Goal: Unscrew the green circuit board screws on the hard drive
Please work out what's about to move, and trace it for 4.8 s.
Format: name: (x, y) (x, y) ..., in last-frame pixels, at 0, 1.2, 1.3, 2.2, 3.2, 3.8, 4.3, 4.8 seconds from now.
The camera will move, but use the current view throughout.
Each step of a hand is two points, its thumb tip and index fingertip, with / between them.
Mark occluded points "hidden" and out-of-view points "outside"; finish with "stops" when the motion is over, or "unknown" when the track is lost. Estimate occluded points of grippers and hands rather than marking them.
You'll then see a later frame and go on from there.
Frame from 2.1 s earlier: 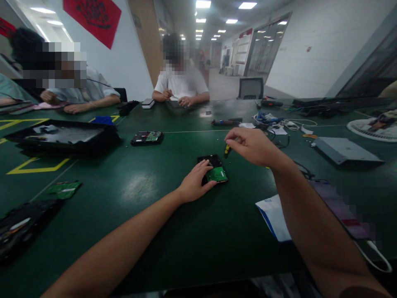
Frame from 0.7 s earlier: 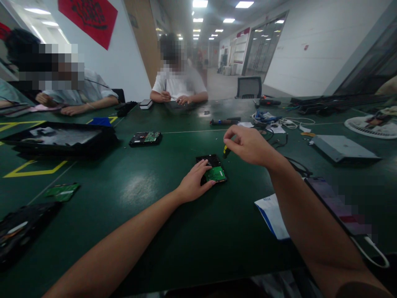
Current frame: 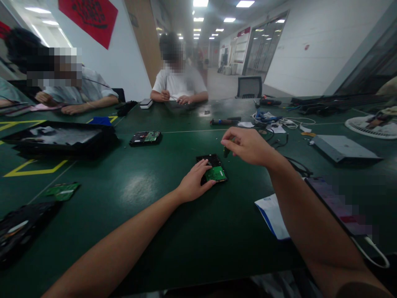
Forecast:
right hand: (225, 142)/(224, 143) (224, 139)/(224, 143) (224, 139)/(222, 142) (226, 138)/(225, 137) (227, 137)/(226, 135) (228, 135)/(228, 134) stops

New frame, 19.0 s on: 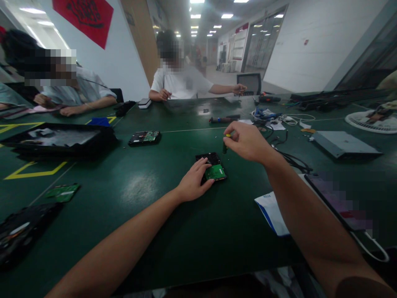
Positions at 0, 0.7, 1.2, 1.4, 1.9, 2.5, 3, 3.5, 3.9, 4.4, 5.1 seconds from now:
right hand: (226, 138)/(225, 136) (225, 139)/(223, 139) (227, 140)/(224, 137) (225, 139)/(223, 139) (225, 140)/(226, 140) (222, 136)/(225, 139) (222, 135)/(226, 139) (220, 137)/(223, 140) (220, 136)/(217, 140) stops

